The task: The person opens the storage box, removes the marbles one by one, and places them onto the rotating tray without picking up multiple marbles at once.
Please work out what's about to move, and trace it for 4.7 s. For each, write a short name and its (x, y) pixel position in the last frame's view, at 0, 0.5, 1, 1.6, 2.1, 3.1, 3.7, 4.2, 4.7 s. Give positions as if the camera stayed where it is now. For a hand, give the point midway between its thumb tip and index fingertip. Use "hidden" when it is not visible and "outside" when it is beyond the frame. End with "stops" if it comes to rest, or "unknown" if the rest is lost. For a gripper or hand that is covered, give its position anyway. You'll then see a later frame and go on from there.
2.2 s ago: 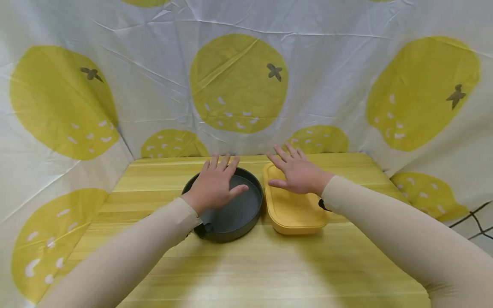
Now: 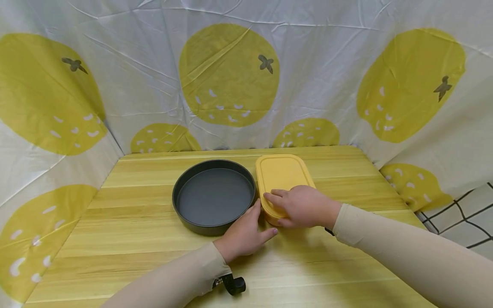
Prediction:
yellow plastic box lid: (287, 184) (287, 182) (288, 177) (294, 166) (300, 158) (322, 173) (335, 174) (344, 178) (347, 183)
left hand: (273, 213) (274, 210) (277, 203) stops
right hand: (277, 209) (278, 205) (285, 200) (304, 187) (318, 179) (342, 172) (362, 182) (382, 187) (387, 194)

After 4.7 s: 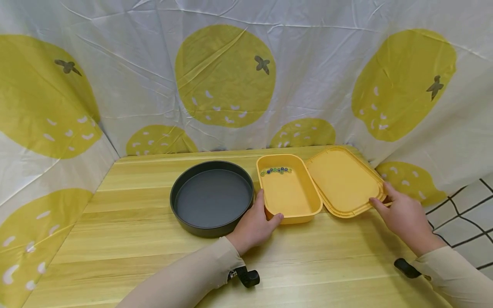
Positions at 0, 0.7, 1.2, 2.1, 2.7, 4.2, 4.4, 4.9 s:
left hand: (277, 201) (277, 201) (277, 201) (209, 183) (184, 186) stops
right hand: (383, 192) (386, 201) (386, 198) (329, 158) (283, 150) (268, 176) stops

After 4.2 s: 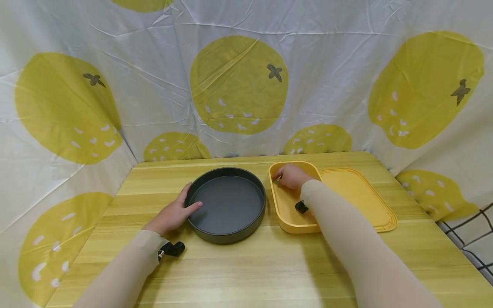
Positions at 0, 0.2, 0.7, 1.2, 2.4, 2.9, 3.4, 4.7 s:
green glass marble: hidden hidden (275, 180) (276, 171) (231, 177) (228, 179) (221, 177) (221, 177)
right hand: (280, 183) (280, 183) (280, 182) (280, 172) (234, 178) (230, 181) (257, 162) (280, 176)

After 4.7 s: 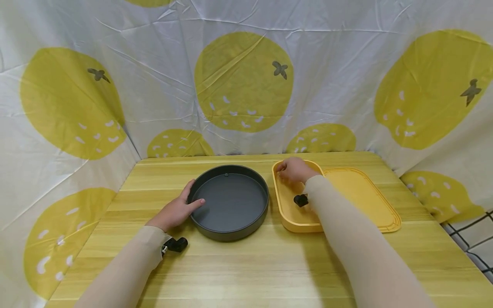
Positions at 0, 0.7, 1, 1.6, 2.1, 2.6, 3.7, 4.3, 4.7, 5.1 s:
yellow-green glass marble: (280, 174) (243, 169) (221, 175) stops
blue glass marble: (283, 177) (283, 177) (283, 177) (283, 177) (282, 178) (279, 170) hidden (239, 178) stops
blue glass marble: hidden hidden hidden hidden hidden hidden hidden hidden (258, 167) (218, 200)
right hand: (283, 175) (247, 170) (242, 170) (286, 170) (287, 180) (283, 172) (289, 174) (291, 178) (260, 168) (259, 165)

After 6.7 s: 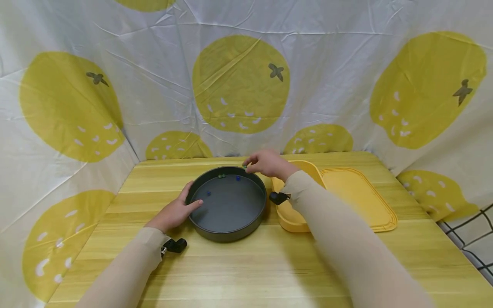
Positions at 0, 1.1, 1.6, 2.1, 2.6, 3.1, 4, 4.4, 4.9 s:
green glass marble: (245, 168) (220, 177) stops
blue glass marble: hidden hidden (282, 168) (239, 164) (231, 169) (229, 182) stops
dark green glass marble: hidden hidden hidden hidden hidden hidden hidden (273, 164) (230, 173)
right hand: (250, 169) (300, 178) (287, 170) (244, 166) (235, 169) (238, 166) (304, 181) (279, 166) (240, 165)

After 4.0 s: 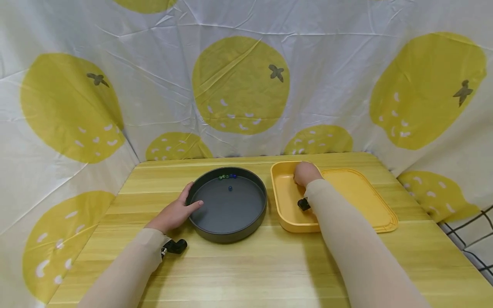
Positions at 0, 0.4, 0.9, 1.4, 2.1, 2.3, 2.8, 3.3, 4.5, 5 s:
dark green glass marble: hidden (274, 164) (231, 174) (217, 182) stops
blue glass marble: hidden hidden hidden hidden hidden (276, 164) (245, 164) (237, 184) stops
dark glass marble: hidden hidden hidden hidden hidden hidden hidden hidden (276, 161) (252, 163)
right hand: (304, 181) (279, 167) (240, 166) (298, 171) (301, 177) (282, 167) (249, 165) (258, 163) (281, 164) (256, 163)

